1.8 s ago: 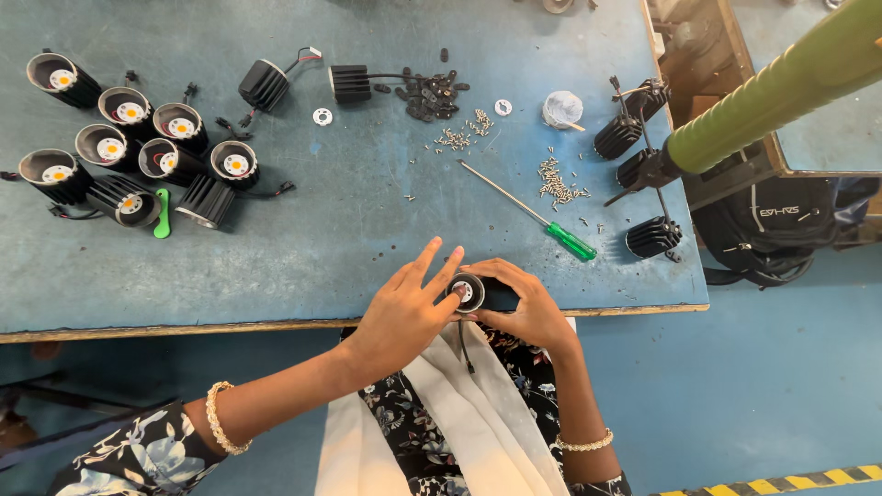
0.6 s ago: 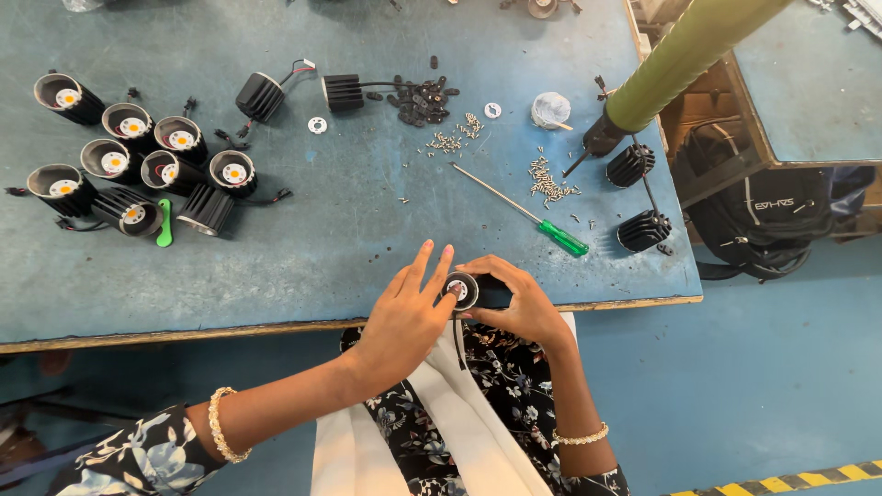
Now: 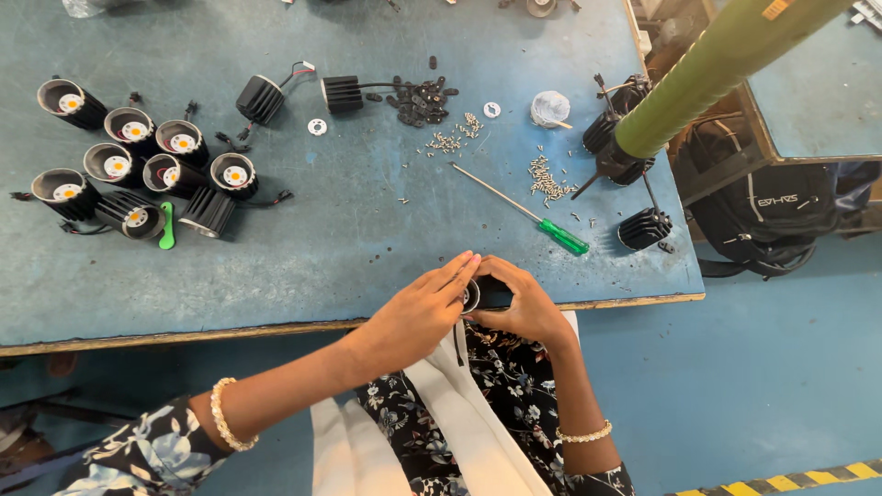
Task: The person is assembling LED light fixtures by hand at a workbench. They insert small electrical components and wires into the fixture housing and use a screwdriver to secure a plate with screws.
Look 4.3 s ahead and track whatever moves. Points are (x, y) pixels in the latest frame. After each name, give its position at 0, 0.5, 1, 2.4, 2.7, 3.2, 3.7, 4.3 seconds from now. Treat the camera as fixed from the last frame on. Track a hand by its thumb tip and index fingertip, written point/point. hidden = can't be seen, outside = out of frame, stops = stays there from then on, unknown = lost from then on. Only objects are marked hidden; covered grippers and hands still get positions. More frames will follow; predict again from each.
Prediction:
black cylindrical LED housing with white plate and wire: (470, 293) (467, 291) (465, 291) (461, 294) (463, 292) (482, 324) (481, 304) (473, 300)
left hand: (443, 313)/(456, 289) (434, 316)/(449, 291) (433, 312)/(448, 289) (440, 314)/(450, 289) (433, 312)/(447, 290) (469, 336)/(472, 321) (469, 328)/(467, 302) (467, 325)/(460, 294)
right hand: (466, 315)/(469, 278) (470, 314)/(467, 275) (471, 316)/(464, 272) (499, 264)/(489, 256) (497, 268)/(491, 258) (478, 285)/(476, 263) (499, 318)/(493, 282) (473, 327)/(477, 283)

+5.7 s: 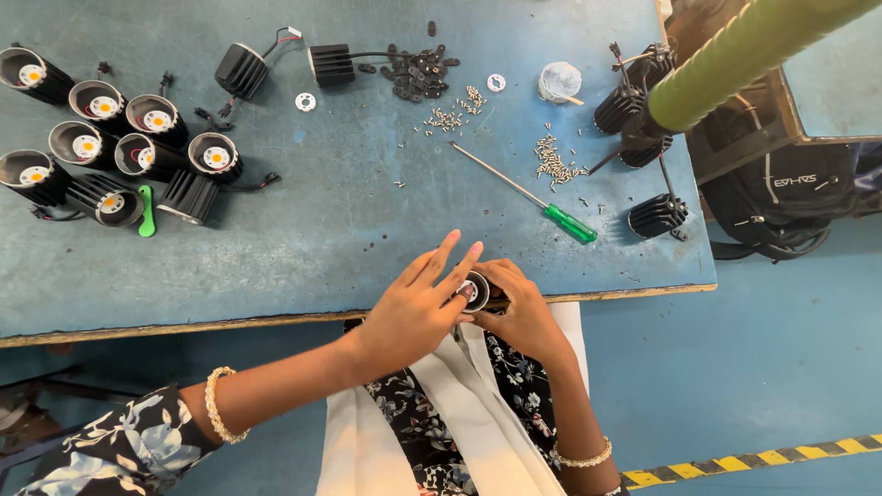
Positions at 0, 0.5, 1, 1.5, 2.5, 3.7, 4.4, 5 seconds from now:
left hand: (463, 316)/(461, 288) (458, 318)/(464, 283) (444, 306)/(450, 286) (450, 315)/(453, 298) (448, 307)/(457, 292) (471, 324)/(455, 296) (465, 324)/(464, 290) (451, 312)/(460, 293)

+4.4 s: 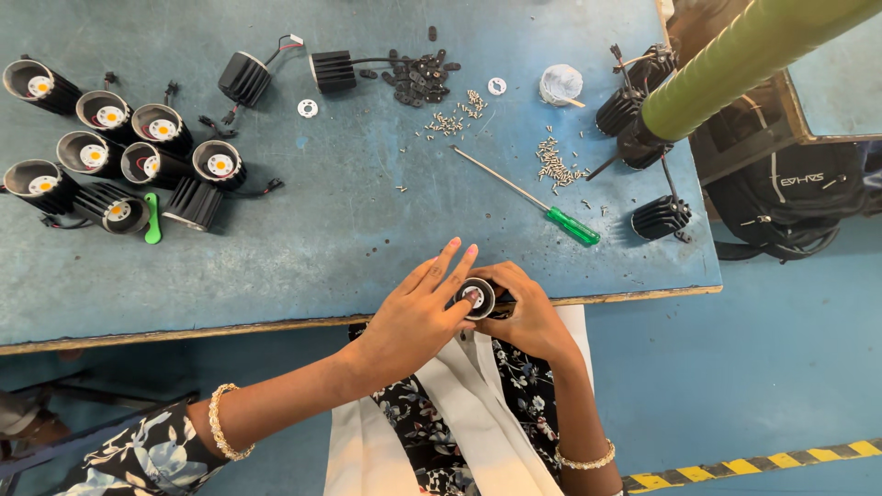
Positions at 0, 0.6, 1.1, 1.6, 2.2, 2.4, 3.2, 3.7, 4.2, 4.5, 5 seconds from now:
left hand: (469, 329)/(467, 294) (454, 316)/(463, 298) (450, 318)/(458, 305) (470, 324)/(463, 294) (468, 324)/(463, 297) (469, 322)/(469, 294) (463, 321)/(464, 288) (447, 310)/(456, 304) (452, 313)/(452, 289) (452, 313)/(458, 287) (466, 324)/(465, 286)

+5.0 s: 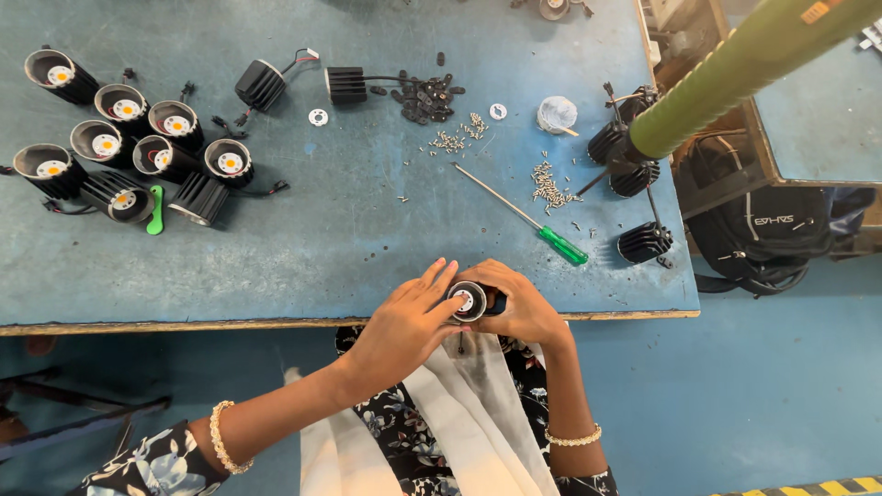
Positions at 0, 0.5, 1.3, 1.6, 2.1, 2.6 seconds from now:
black cylindrical LED housing with white plate and wire: (469, 300) (469, 298) (459, 257) (467, 270) (471, 273) (468, 217)
left hand: (461, 331)/(462, 294) (468, 332)/(456, 300) (463, 280)/(456, 259) (466, 302)/(460, 272) (466, 304)/(471, 268) (372, 246)/(373, 237)
right hand: (464, 329)/(457, 285) (462, 320)/(459, 283) (474, 288)/(474, 250) (466, 302)/(468, 246) (467, 304)/(471, 257) (453, 242)/(472, 203)

